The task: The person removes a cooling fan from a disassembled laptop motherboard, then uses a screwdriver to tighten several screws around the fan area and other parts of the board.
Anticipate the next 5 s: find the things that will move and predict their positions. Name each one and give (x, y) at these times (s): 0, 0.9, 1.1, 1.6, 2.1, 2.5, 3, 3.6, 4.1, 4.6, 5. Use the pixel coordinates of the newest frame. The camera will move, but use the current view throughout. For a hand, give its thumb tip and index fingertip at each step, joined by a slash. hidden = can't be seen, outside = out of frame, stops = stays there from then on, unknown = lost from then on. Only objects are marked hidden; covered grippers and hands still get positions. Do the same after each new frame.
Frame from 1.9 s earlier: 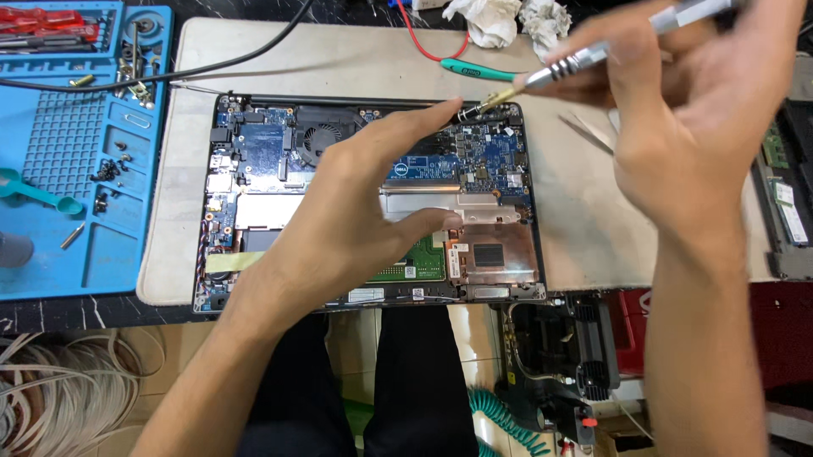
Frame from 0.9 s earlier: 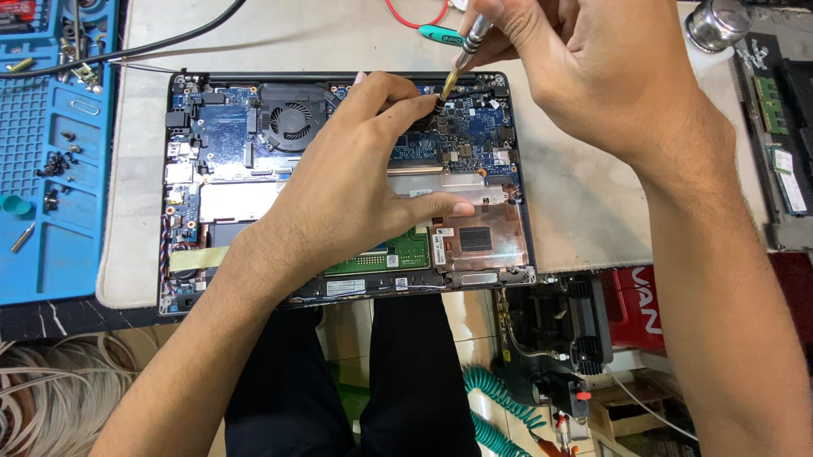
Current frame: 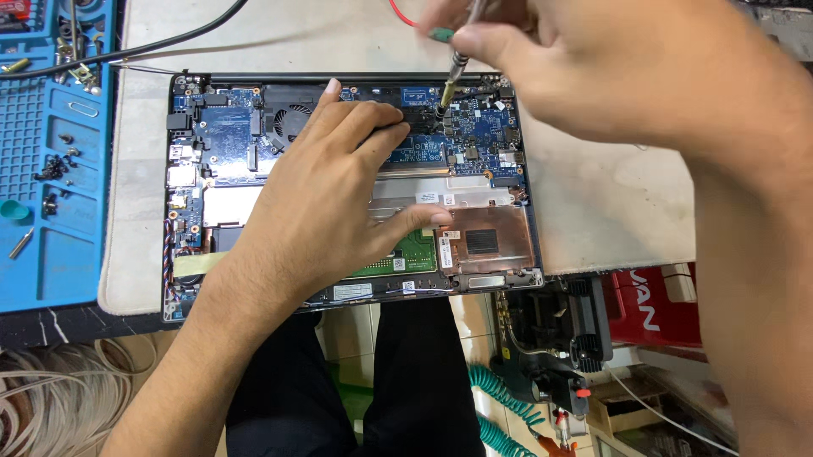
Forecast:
silver precision screwdriver: (464, 46) (473, 29) (484, 26) (497, 26) (493, 28) (479, 41) (482, 32) (507, 48) (521, 33) (399, 41) (113, 128)
left hand: (453, 223)/(407, 124) (462, 221)/(414, 116) (464, 218)/(415, 115) (468, 219)/(414, 113) (468, 219)/(415, 114) (468, 220)/(415, 116) (468, 221)/(415, 116) (446, 201)/(413, 111) (436, 202)/(415, 119) (304, 121)/(284, 136) outside
right hand: (465, 33)/(429, 22) (448, 49)/(464, 24) (434, 30)/(490, 46) (431, 16)/(473, 42) (471, 22)/(485, 28) (447, 55)/(476, 42) (452, 36)/(472, 12) (515, 47)/outside (514, 28)/outside (399, 34)/outside (130, 118)/(119, 79)

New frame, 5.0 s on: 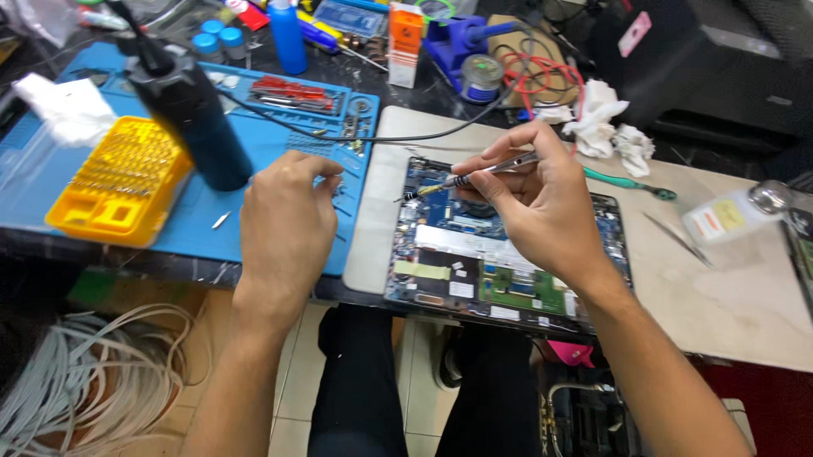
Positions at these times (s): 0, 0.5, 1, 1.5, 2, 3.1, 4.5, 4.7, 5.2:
silver precision screwdriver: (466, 179) (411, 169) (406, 168) (406, 168) (406, 170) (655, 201) (720, 245) (710, 243) (731, 169)
tiny black screw: hidden hidden hidden hidden hidden (514, 179) (639, 212) (640, 212) (622, 206)
left hand: (330, 180)/(338, 172) (324, 187)/(326, 177) (343, 181)/(337, 180) (341, 190)/(340, 189) (340, 188)/(335, 184) (509, 183)/(474, 187) (636, 218)/(603, 222) (638, 218)/(603, 223) (597, 253)/(586, 215)
right hand: (473, 176)/(489, 160) (419, 165)/(432, 154) (414, 166)/(428, 154) (416, 165)/(431, 153) (414, 166)/(430, 157) (683, 203)/(733, 209) (754, 254)/(784, 266) (747, 252)/(774, 265) (744, 150)/(807, 124)

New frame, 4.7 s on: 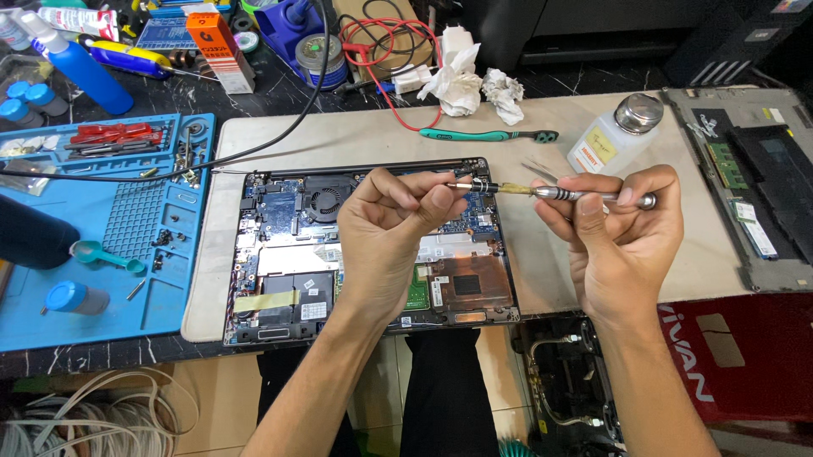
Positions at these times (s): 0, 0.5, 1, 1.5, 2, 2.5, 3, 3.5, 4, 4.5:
silver precision screwdriver: (555, 193) (526, 110) (448, 122) (441, 127) (432, 134) (422, 130) (436, 132) stops
tiny black screw: (446, 185) (435, 181) (414, 175) (408, 181) (402, 183) (404, 183) (410, 186) stops
left hand: (444, 194)/(413, 209) (435, 237)/(423, 195) (460, 263)/(410, 217) (458, 262)/(413, 208) (459, 260)/(413, 213) (454, 261)/(408, 218) (457, 256)/(413, 215) stops
right hand: (588, 196)/(625, 201) (533, 84)/(578, 35) (446, 109)/(445, 52) (437, 113)/(433, 62) (440, 130)/(446, 115) (414, 118)/(418, 93) (418, 103)/(429, 91) (439, 111)/(426, 96) (415, 110)/(408, 104) (428, 102)/(420, 91)

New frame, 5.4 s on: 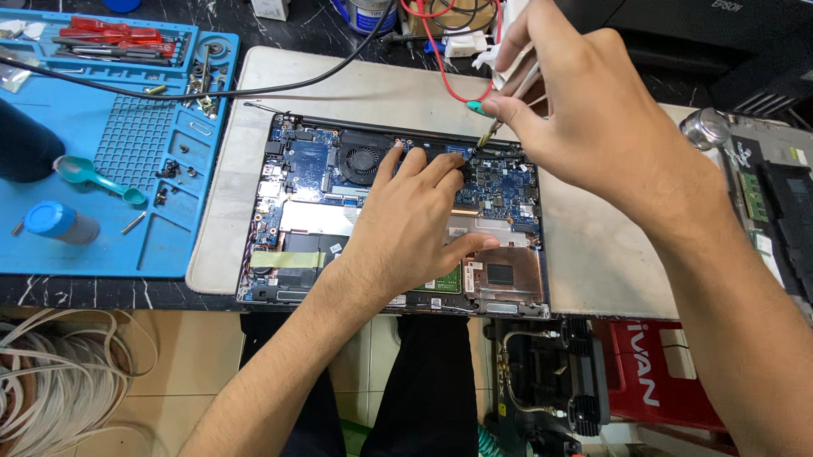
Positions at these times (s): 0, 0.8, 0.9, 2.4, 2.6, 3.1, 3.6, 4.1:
right hand: (486, 104)/(506, 72) (525, 58)/(512, 49) (534, 67)/(526, 69) (525, 53)/(581, 94) (516, 101)/(485, 77) (503, 104)/(504, 92) (501, 100)/(513, 85) (495, 94)/(516, 63)

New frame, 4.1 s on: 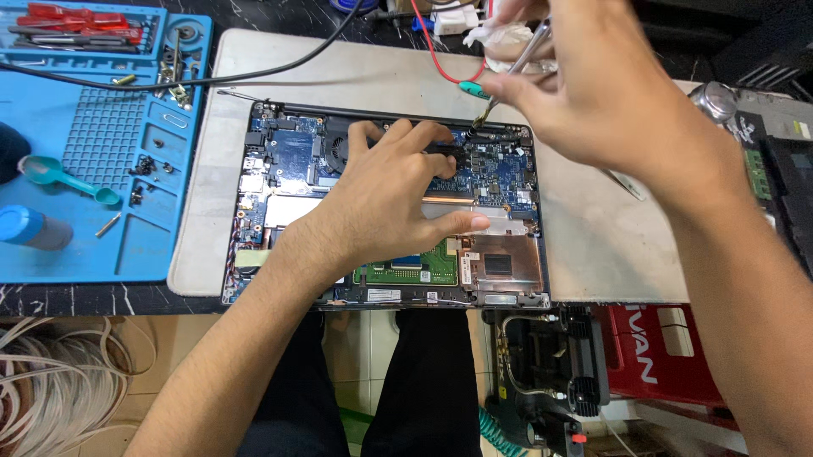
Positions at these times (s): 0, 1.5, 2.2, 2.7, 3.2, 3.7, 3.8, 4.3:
silver precision screwdriver: (508, 79) (446, 89) (153, 113) (188, 120) (194, 125) (335, 136) (399, 143) (584, 178)
tiny black screw: hidden hidden hidden hidden hidden (220, 143) (271, 149) (444, 144)
left hand: (487, 227)/(449, 181) (372, 186)/(364, 146) (137, 170)/(147, 162) (165, 165)/(156, 168) (137, 152)/(132, 159) (212, 144)/(219, 147) (258, 146)/(264, 150) (434, 153)/(438, 151)
right hand: (486, 70)/(508, 35) (434, 50)/(491, 25) (147, 83)/(155, 68) (182, 93)/(194, 86) (182, 100)/(196, 91) (343, 99)/(409, 105) (421, 112)/(482, 122) (641, 178)/(680, 192)

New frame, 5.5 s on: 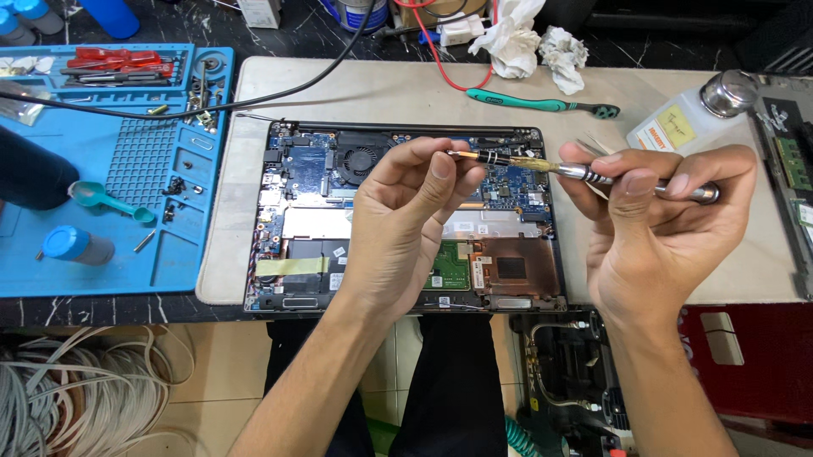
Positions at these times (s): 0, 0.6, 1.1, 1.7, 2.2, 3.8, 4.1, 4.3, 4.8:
silver precision screwdriver: (579, 171) (543, 111) (436, 99) (436, 102) (427, 110) hidden hidden hidden (413, 100)
tiny black screw: (448, 152) (410, 143) (396, 166) (396, 167) (395, 163) hidden hidden hidden (383, 163)
left hand: (444, 168)/(447, 152) (401, 202)/(374, 105) (361, 198)/(417, 136) (364, 195)/(422, 138) (344, 190)/(400, 145) stops
right hand: (634, 168)/(679, 182) (576, 82)/(626, 54) (424, 75)/(432, 78) (422, 82)/(431, 79) (430, 93)/(437, 96) unknown

